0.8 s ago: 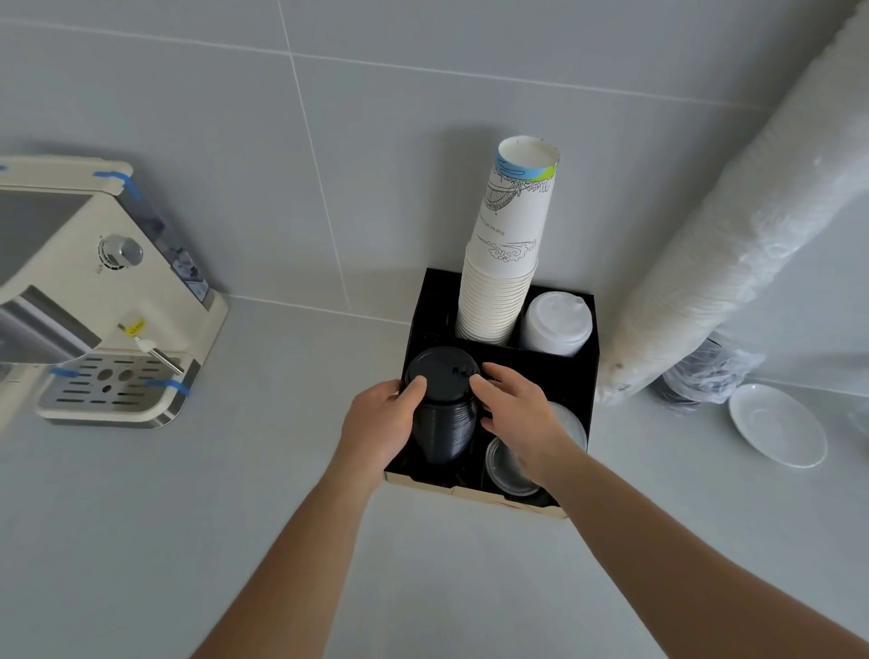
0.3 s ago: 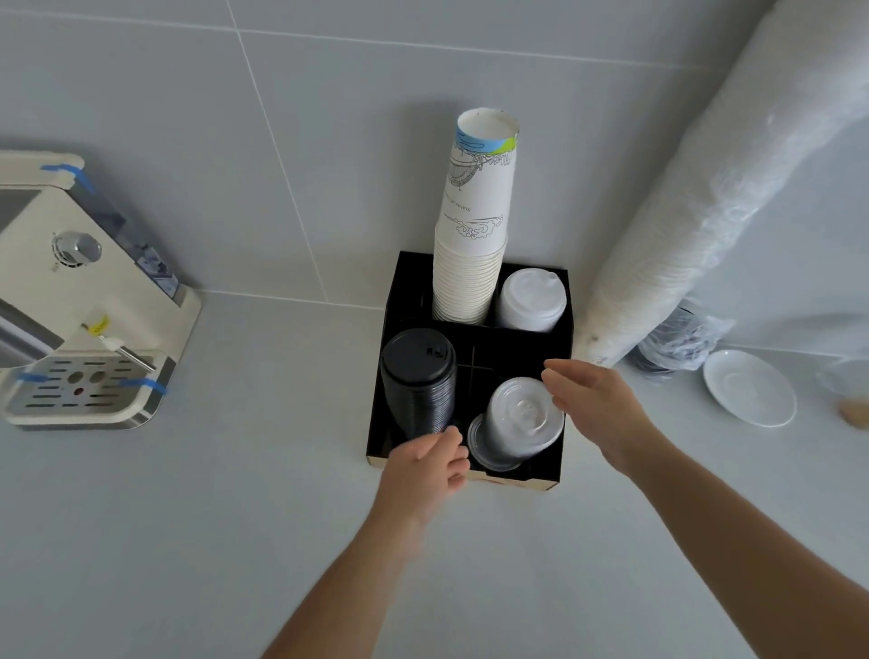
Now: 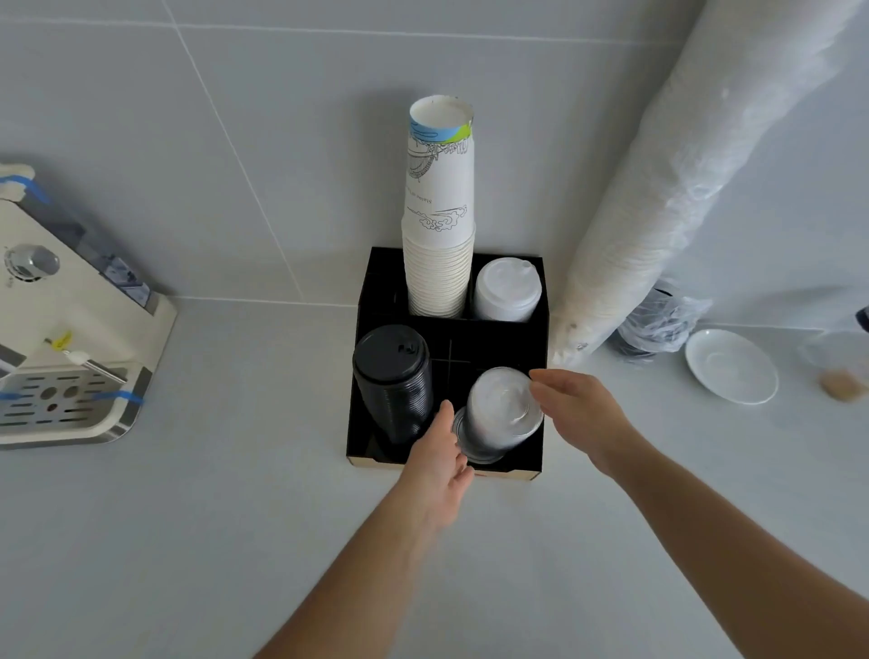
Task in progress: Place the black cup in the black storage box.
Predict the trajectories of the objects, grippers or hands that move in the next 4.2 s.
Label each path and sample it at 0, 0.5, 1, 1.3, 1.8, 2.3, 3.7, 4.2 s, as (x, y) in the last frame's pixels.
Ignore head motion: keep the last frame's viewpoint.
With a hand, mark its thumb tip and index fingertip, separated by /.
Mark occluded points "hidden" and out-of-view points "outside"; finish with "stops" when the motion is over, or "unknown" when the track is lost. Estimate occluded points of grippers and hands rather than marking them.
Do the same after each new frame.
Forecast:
left hand: (460, 405)/(465, 429) (466, 374)/(493, 416) (481, 369)/(479, 407) (504, 396)/(491, 400) (505, 388)/(479, 400) (485, 414)/(487, 413) (513, 301)/(501, 308) (509, 299)/(499, 303)
right hand: (535, 388)/(527, 382) (537, 389)/(520, 377) (545, 390)/(522, 381) (526, 425)/(517, 396) (521, 439)/(524, 411) (518, 437)/(519, 417) (534, 303)/(535, 272) (506, 306)/(527, 291)

